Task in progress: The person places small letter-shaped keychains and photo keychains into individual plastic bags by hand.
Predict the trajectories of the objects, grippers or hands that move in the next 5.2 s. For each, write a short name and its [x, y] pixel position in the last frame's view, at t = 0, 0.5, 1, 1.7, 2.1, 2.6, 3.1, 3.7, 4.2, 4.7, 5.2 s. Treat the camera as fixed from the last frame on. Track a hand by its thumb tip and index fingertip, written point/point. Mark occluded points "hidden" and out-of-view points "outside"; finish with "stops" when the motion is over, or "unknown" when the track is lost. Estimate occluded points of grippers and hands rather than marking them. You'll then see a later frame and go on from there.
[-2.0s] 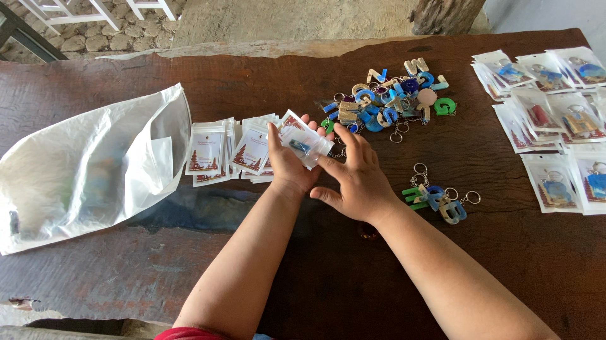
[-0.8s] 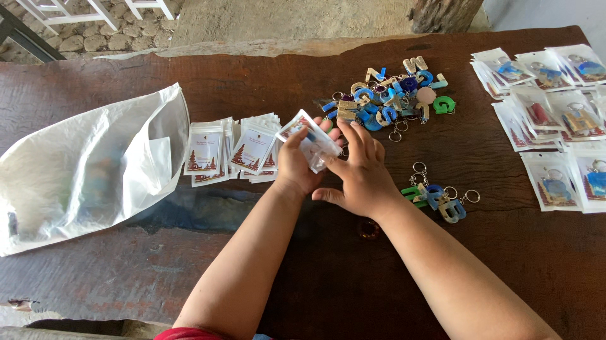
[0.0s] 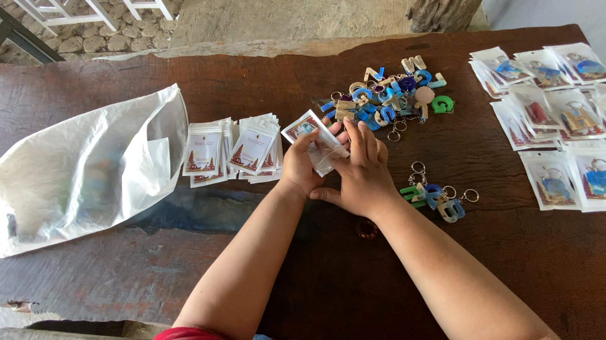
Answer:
small plastic bag with blue letter keychain: [314, 142] [310, 134] [350, 120] [347, 151] [346, 156] [344, 156] [349, 153] [354, 153] [355, 151] [355, 150] [352, 132]
left hand: [317, 131]/[329, 118] [308, 126]/[320, 114] [323, 127]/[323, 120] [348, 140]/[344, 142] [351, 139]/[345, 145] [346, 139]/[341, 146] [346, 139]/[340, 150] [347, 139]/[344, 145] [350, 142]/[346, 145] [349, 143]/[348, 146] [337, 135]/[346, 134]
right hand: [309, 199]/[323, 148] [325, 168]/[348, 152] [375, 130]/[373, 130] [354, 138]/[357, 135] [354, 139]/[353, 143] [350, 140]/[352, 146] [353, 140]/[354, 150] [357, 135]/[357, 146] [361, 137]/[361, 149] [359, 136]/[360, 147] [362, 135]/[354, 145]

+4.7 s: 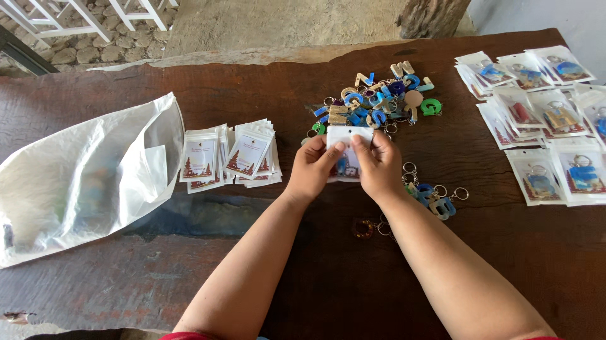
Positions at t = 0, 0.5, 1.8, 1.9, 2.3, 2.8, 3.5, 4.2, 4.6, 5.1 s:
small plastic bag with blue letter keychain: [347, 152] [344, 135] [351, 129] [359, 130] [510, 159] [540, 167] [541, 176] stops
small plastic bag with printed card: [248, 154] [248, 154] [248, 154] [248, 154] [248, 154] [248, 154] [248, 154] [254, 148] [267, 132] [339, 149]
left hand: [342, 145]/[340, 148] [330, 138]/[338, 137] [349, 146]/[353, 156] [358, 154]/[364, 160] [373, 179]/[380, 161] [371, 182]/[376, 172] [368, 178]/[374, 169] [276, 143]/[244, 128] [284, 141]/[251, 112] [342, 172]/[344, 129]
right hand: [351, 138]/[353, 149] [354, 137]/[347, 147] [346, 157]/[365, 145] [360, 161]/[374, 146] [492, 183]/[515, 175] [526, 185]/[541, 181] [403, 161]/[413, 140] [339, 164]/[342, 159] [337, 159]/[337, 156] [345, 144]/[343, 146]

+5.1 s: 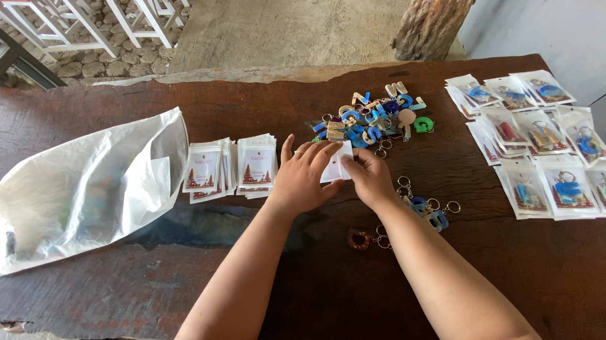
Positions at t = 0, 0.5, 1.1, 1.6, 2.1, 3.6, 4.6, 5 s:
small plastic bag with printed card: [334, 161] [342, 150] [342, 150] [342, 148] [336, 150] [339, 157] [336, 159] [331, 159]
left hand: [337, 184]/[339, 143] [341, 173]/[344, 161] [331, 163]/[335, 162] [338, 163]/[338, 159] [332, 165]/[327, 170] [325, 162]/[323, 165] [324, 155]/[322, 162] [305, 141]/[345, 167]
right hand: [340, 158]/[339, 159] [336, 155]/[344, 169] [333, 159]/[339, 171] [341, 161]/[341, 172] [341, 167]/[342, 177] [341, 167]/[350, 165] [340, 160]/[340, 166] [342, 154]/[342, 157]

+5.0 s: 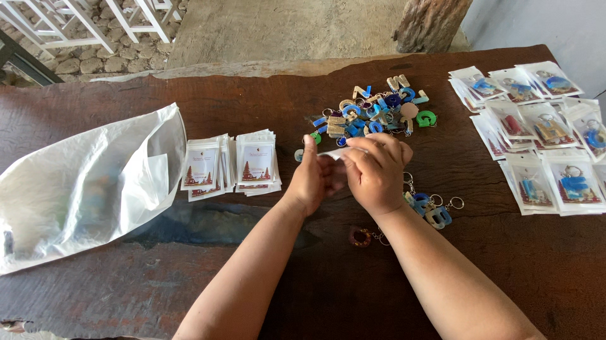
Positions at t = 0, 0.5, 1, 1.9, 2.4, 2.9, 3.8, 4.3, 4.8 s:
small plastic bag with printed card: [333, 155] [307, 153] [309, 152] [312, 154] [306, 156] [305, 157] [300, 155] [296, 154] [291, 152]
amber brown letter keychain: [360, 237] [360, 237] [360, 237] [360, 237] [360, 237] [360, 237] [348, 225] [322, 190] [332, 178]
left hand: [306, 137]/[347, 163] [283, 139]/[312, 134] [284, 136]/[329, 136] [276, 130]/[320, 127] [286, 133]/[316, 133] [296, 135]/[313, 136] [293, 134]/[306, 132] [287, 135]/[300, 131] [279, 133]/[292, 128]
right hand: [344, 150]/[345, 153] [313, 177]/[316, 166] [311, 185]/[312, 153] [310, 190]/[310, 153] [303, 210]/[308, 160] [307, 204]/[307, 162] [345, 237]/[353, 222] [337, 188]/[341, 190] [327, 190]/[334, 171]

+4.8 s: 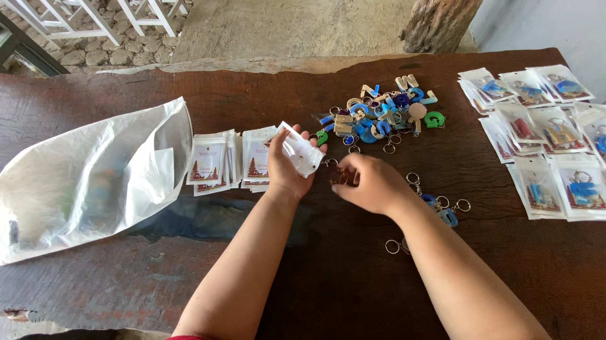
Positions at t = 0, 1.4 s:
small plastic bag with printed card: [297, 149] [311, 154]
amber brown letter keychain: [339, 176] [312, 153]
left hand: [286, 129]/[299, 125] [300, 135]/[318, 131]
right hand: [334, 188]/[341, 169] [312, 205]/[317, 154]

